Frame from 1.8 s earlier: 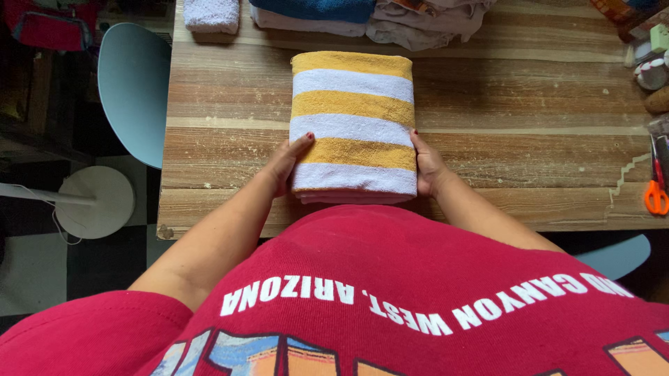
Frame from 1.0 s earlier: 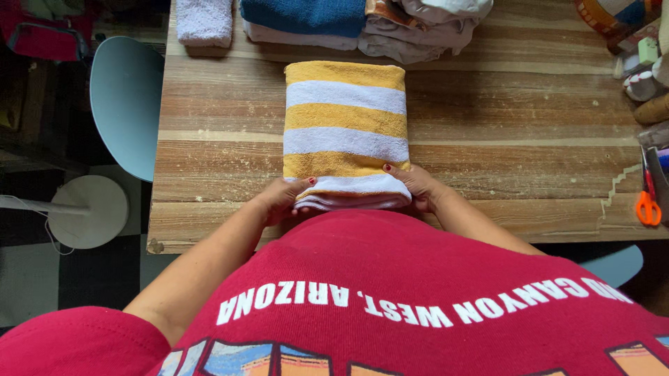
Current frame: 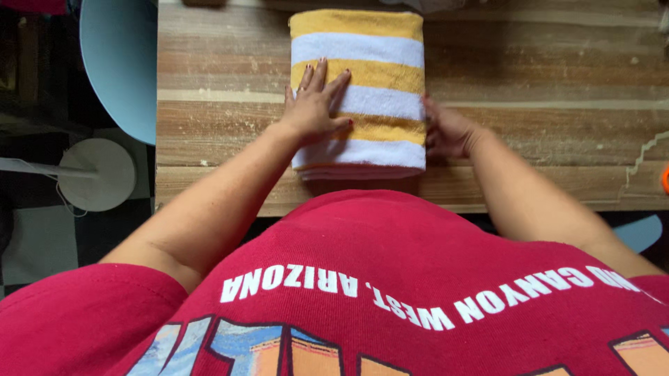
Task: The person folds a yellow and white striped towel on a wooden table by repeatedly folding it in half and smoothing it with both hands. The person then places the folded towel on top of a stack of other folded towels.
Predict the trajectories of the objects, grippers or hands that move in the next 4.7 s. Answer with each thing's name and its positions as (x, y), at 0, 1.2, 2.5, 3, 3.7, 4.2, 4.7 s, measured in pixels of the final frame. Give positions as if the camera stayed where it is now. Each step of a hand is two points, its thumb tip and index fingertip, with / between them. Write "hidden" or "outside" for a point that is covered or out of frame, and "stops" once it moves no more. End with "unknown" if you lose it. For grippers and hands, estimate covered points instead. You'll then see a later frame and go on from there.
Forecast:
yellow and white striped towel: (359, 92) (344, 102) (342, 93) (341, 91) (296, 110) stops
white cloth with orange print: hidden hidden outside outside (405, 38) (385, 97) (376, 112)
left hand: (352, 127)/(348, 71) (321, 75)/(265, 48) (318, 66)/(283, 53) (314, 65)/(284, 55) (277, 15)/(317, 37) (340, 101)/(340, 77) (340, 123)/(325, 74)
right hand: (424, 94)/(402, 116) (397, 97)/(398, 100) outside unknown

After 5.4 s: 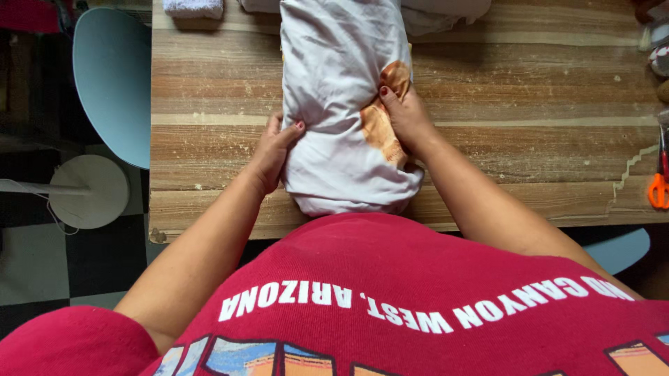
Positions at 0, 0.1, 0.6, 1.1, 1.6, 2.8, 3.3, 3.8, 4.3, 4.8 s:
yellow and white striped towel: (287, 90) (287, 90) (287, 90) (291, 103) (289, 105) (259, 99) stops
white cloth with orange print: (348, 108) (351, 107) (362, 99) (367, 98) (418, 98) (413, 103) (415, 113) (398, 121) stops
left hand: (306, 128)/(303, 113) (312, 143)/(318, 141) (337, 154)/(342, 152) (309, 111)/(295, 120) (260, 104)/(252, 99) (337, 108)/(331, 70) (364, 145)/(381, 101) (363, 181)/(395, 140) (361, 187)/(396, 142) (368, 177)/(396, 140)
right hand: (380, 86)/(379, 78) (389, 87)/(384, 87) (397, 102)/(382, 98) (401, 114)/(382, 116) (445, 120)/(434, 117) (383, 90)/(388, 58) (384, 49)/(399, 23) (384, 49)/(414, 35) (394, 44)/(411, 35) (395, 46)/(403, 33)

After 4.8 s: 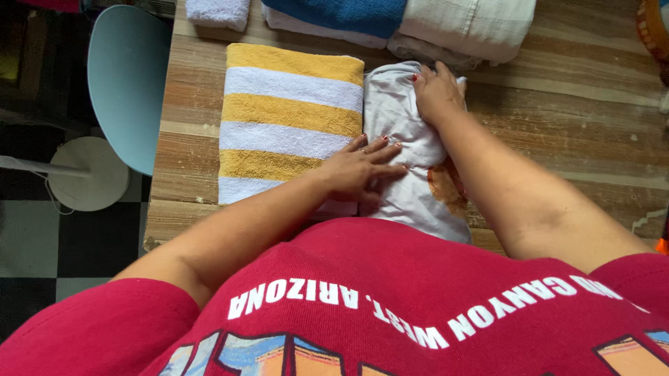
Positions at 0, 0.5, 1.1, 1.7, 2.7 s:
left hand: (377, 201)/(408, 168) (340, 128)/(339, 91) (345, 131)/(350, 85) (371, 139)/(380, 103) (375, 140)/(381, 103)
right hand: (414, 76)/(422, 63) (366, 156)/(380, 112) (391, 113)/(409, 82) (448, 39)/(438, 54) (493, 33)/(472, 31)

